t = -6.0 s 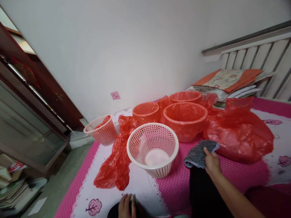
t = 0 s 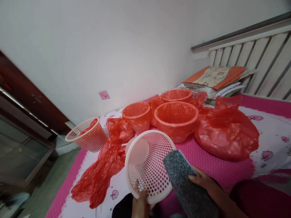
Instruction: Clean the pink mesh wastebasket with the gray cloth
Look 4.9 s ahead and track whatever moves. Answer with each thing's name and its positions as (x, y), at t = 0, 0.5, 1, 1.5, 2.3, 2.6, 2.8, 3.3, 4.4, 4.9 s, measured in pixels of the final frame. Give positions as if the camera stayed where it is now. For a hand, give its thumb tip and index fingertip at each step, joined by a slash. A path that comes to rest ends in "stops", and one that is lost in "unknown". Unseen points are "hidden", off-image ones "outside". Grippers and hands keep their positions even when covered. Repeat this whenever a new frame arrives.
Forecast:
pink mesh wastebasket: (149, 165) (150, 166) (152, 167) (153, 170) (154, 169) (151, 167) (151, 168) (149, 165) (143, 164) (148, 165)
gray cloth: (187, 183) (156, 171) (147, 171) (146, 168) (143, 163) (140, 155) (138, 164) (138, 161) (138, 176) (140, 179)
left hand: (147, 186)/(137, 179) (147, 188)/(136, 180) (146, 191)/(139, 182) (146, 193)/(139, 184) (148, 193)/(139, 180) (144, 190)/(138, 180) (143, 191)/(139, 181) (143, 189)/(141, 177) (136, 184)/(137, 178) (133, 181)/(139, 180)
right hand: (187, 174)/(177, 165) (151, 161)/(149, 152) (156, 178)/(150, 170) (152, 175)/(143, 168) (152, 168)/(145, 166) (145, 162)/(139, 157) (144, 174)/(136, 164) (144, 170)/(137, 162) (145, 182)/(137, 180) (145, 192)/(135, 177)

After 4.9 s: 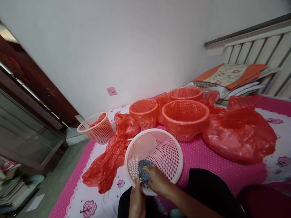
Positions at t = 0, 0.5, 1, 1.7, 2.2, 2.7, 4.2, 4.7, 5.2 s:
gray cloth: (145, 172) (149, 186) (156, 187) (152, 188) (161, 179) (172, 169) (144, 158) (146, 161) (147, 169)
left hand: (139, 173)/(144, 172) (138, 174)/(146, 176) (134, 172)/(140, 171) (146, 180)/(147, 180) (147, 189)/(147, 181) (151, 187)/(146, 175) (150, 193)/(145, 179) (151, 192)/(147, 179) (153, 190)/(150, 182)
right hand: (150, 184)/(141, 170) (158, 205)/(144, 186) (157, 191)/(151, 185) (153, 191)/(145, 183) unknown

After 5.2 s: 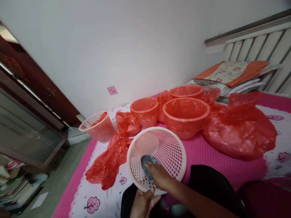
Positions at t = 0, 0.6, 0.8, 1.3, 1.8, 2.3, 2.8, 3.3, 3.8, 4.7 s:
gray cloth: (149, 166) (152, 177) (154, 181) (167, 176) (166, 174) (158, 184) (157, 177) (172, 179) (153, 145) (152, 152)
left hand: (155, 186)/(152, 179) (154, 184)/(154, 179) (153, 184)/(153, 182) (148, 181)/(149, 178) (144, 175)/(144, 174) (150, 185)/(152, 183) (149, 187)/(149, 175) (154, 184)/(156, 173) (158, 184)/(157, 172) (159, 184)/(158, 174)
right hand: (149, 175)/(143, 166) (153, 189)/(144, 176) (156, 190)/(146, 180) (166, 184)/(160, 181) (165, 179)/(157, 174) (155, 191)/(149, 183) (160, 182)/(152, 174) (176, 170)/(170, 170) (162, 154)/(152, 143) (154, 160)/(147, 154)

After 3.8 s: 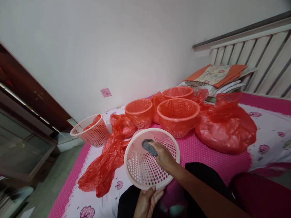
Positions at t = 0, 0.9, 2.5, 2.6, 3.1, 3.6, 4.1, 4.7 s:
gray cloth: (150, 147) (148, 155) hidden (156, 176) (154, 180) (165, 173) (158, 178) (164, 176)
left hand: (156, 186)/(154, 175) (157, 187)/(155, 177) (159, 187)/(154, 173) (159, 186)/(154, 173) (158, 188)/(152, 173) (145, 179)/(145, 180) (146, 180)/(145, 183) (150, 183)/(151, 184)
right hand: (158, 155)/(148, 145) (150, 163)/(144, 157) unknown

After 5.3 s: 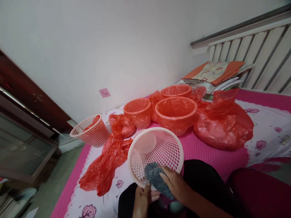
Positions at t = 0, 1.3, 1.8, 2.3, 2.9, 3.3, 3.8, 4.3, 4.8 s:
gray cloth: (158, 178) (152, 144) (150, 151) (149, 158) (152, 168) (154, 177) (153, 180) (161, 174) (158, 174)
left hand: (151, 179)/(152, 180) (149, 178)/(150, 179) (148, 178)/(148, 178) (148, 179)/(149, 178) (148, 179)/(148, 178) (148, 179)/(150, 178) (148, 178)/(150, 179) (143, 174)/(140, 176) (136, 169)/(136, 177)
right hand: (161, 173)/(155, 165) (159, 150)/(149, 141) unknown

